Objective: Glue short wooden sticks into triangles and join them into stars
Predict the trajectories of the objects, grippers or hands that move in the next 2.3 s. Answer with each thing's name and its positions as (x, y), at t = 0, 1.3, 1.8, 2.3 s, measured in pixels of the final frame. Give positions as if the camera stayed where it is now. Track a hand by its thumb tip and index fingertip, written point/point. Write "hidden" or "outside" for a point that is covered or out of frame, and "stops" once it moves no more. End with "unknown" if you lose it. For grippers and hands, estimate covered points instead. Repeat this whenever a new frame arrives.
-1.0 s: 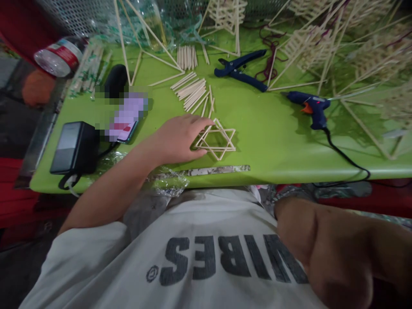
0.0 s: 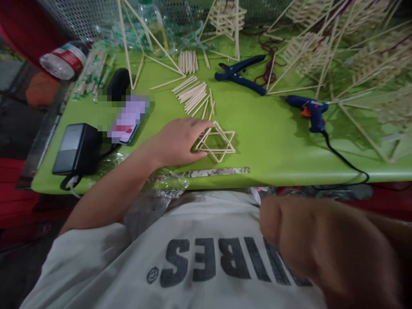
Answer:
right hand: (303, 303)/(331, 272) (263, 134)/(295, 128) unknown

